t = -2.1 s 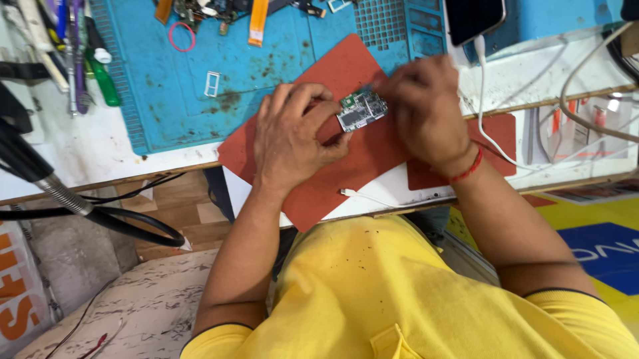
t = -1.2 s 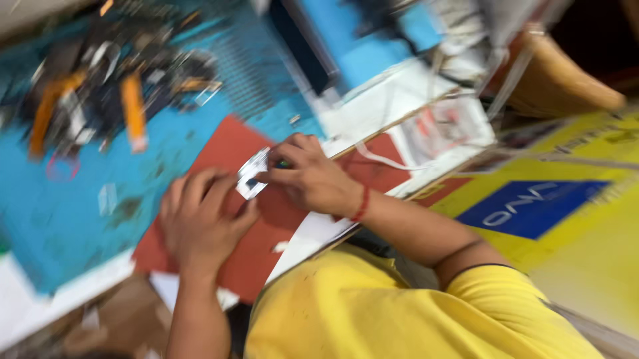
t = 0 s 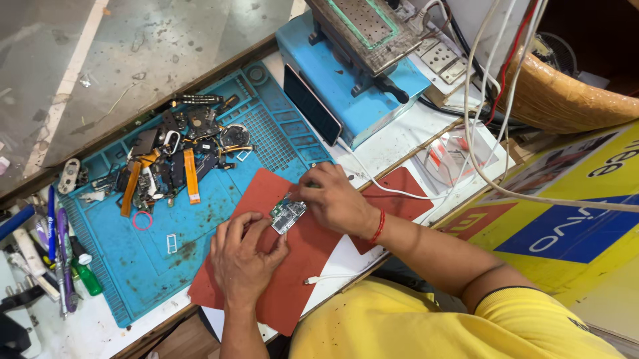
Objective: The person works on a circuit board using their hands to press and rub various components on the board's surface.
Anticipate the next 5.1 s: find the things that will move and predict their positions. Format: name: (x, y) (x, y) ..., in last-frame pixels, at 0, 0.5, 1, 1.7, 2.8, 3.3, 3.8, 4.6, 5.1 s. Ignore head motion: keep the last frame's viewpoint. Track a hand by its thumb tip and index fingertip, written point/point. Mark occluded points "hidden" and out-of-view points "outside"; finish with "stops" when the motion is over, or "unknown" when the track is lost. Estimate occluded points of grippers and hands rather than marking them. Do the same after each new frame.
small green circuit board: (288, 213) (287, 216) (282, 214) (283, 213) (274, 215) (287, 222) (284, 223) (283, 221) (281, 217)
green and blue cleaning brush: (313, 185) (307, 197) (300, 208) (306, 184) (291, 195) (297, 195) (303, 195) (307, 196) (300, 193)
right hand: (309, 201)/(293, 200) (310, 213)/(289, 210) (304, 228)/(283, 227) (303, 201)/(287, 198) (292, 212)/(274, 218) (306, 212)/(283, 211) (304, 219)/(281, 218) (307, 216)/(286, 215) (309, 208)/(286, 211)

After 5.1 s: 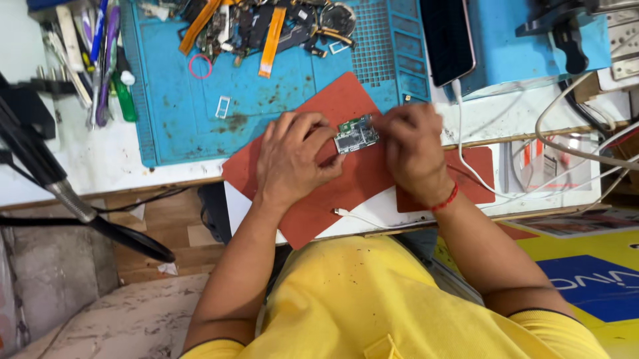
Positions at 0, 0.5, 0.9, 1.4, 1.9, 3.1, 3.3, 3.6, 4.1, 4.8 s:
green and blue cleaning brush: (387, 119) (382, 112) (386, 141) (406, 138) (397, 130) (403, 108) (406, 130) (397, 137) (366, 166) (369, 164)
right hand: (388, 138)/(365, 131) (377, 134)/(352, 129) (384, 148)/(360, 144) (401, 144)/(378, 137) (390, 140)/(365, 133) (396, 126)/(370, 119) (390, 142)/(368, 135) (387, 146)/(362, 137) (367, 174)/(357, 141) (373, 168)/(364, 138)

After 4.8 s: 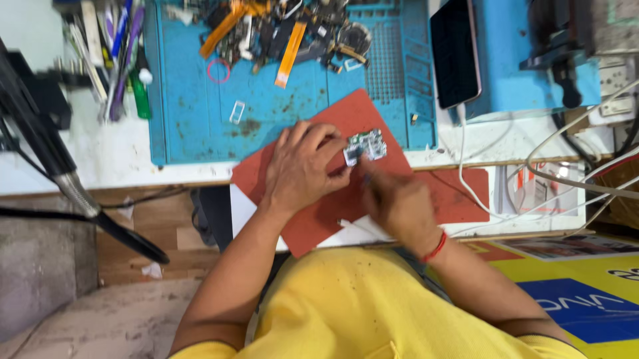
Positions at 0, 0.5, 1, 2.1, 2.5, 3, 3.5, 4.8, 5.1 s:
green and blue cleaning brush: (368, 179) (378, 184) (366, 176) (368, 201) (385, 171) (386, 173) (379, 182) (366, 183) (367, 178)
right hand: (372, 184)/(366, 154) (370, 180)/(367, 151) (359, 175)/(356, 147) (366, 186)/(357, 159) (381, 174)/(375, 148) (381, 175)/(373, 148) (374, 181)/(363, 154) (362, 174)/(355, 148) (362, 172)/(355, 147)

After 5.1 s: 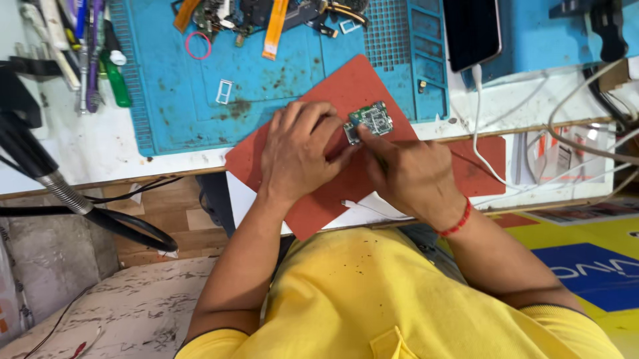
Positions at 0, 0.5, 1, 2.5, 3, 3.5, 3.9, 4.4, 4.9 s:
small green circuit board: (368, 123) (373, 126) (373, 126) (362, 133) (360, 134) (363, 135) (356, 133) (363, 123) (363, 120)
green and blue cleaning brush: (373, 157) (370, 162) hidden (397, 120) (408, 113) (403, 113) (384, 132) (404, 105) (403, 101)
left hand: (353, 149)/(342, 120) (354, 151)/(350, 124) (352, 148)/(351, 121) (344, 157)/(337, 128) (344, 157)/(338, 130) (347, 157)/(342, 130) (343, 156)/(339, 130) (344, 149)/(337, 121) (347, 147)/(339, 121)
right hand: (367, 149)/(359, 123) (383, 155)/(369, 126) (383, 170)/(370, 145) (395, 144)/(364, 122) (394, 140)/(372, 129) (393, 140)/(370, 128) (383, 146)/(363, 137) (395, 122)/(375, 114) (392, 111)/(376, 99)

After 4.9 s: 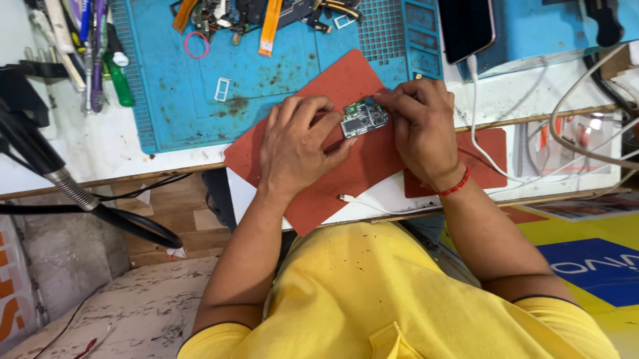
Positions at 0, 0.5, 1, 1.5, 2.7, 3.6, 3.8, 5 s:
small green circuit board: (363, 117) (363, 114) (358, 118) (363, 114) (361, 116) (363, 112) (363, 110) (352, 109)
green and blue cleaning brush: (403, 97) (387, 121) (386, 107) (396, 121) (396, 119) (393, 134) (391, 127) (385, 100)
left hand: (348, 144)/(340, 118) (349, 143)/(341, 116) (348, 143)/(336, 113) (345, 142)/(339, 117) (349, 144)/(337, 121) (349, 142)/(337, 119) (349, 141)/(335, 118) (335, 132)/(333, 127)
right hand: (393, 107)/(376, 95) (384, 135)/(358, 128) (383, 120)/(359, 114) (391, 135)/(365, 128) (390, 126)/(363, 112) (387, 142)/(363, 130) (384, 133)/(360, 123) (378, 117)/(359, 114)

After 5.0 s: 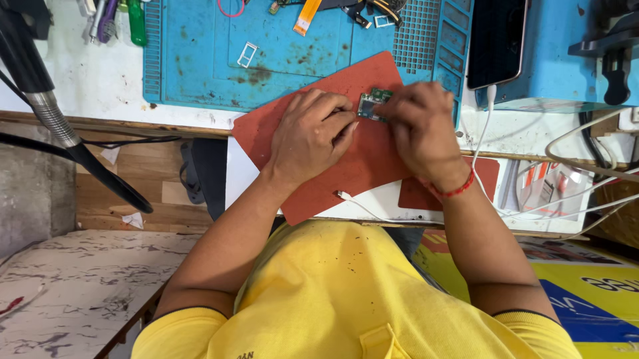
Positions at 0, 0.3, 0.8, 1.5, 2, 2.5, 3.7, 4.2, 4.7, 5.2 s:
green and blue cleaning brush: (406, 104) (407, 88) (391, 89) (390, 99) (413, 117) (397, 132) (418, 122) (420, 122) (415, 113) (403, 108)
left hand: (352, 124)/(351, 119) (349, 133)/(368, 117) (353, 138)/(361, 122) (351, 138)/(359, 123) (365, 135)/(364, 101) (362, 138)/(359, 110) (364, 135)/(361, 110) (364, 135)/(361, 111) (359, 136)/(358, 111) (359, 135)/(356, 106)
right hand: (395, 120)/(378, 112) (409, 95)/(393, 88) (392, 100)/(372, 100) (390, 115)/(371, 114) (408, 130)/(389, 124) (391, 147)/(369, 133) (409, 135)/(388, 119) (412, 136)/(390, 116) (403, 126)/(383, 111) (389, 121)/(370, 108)

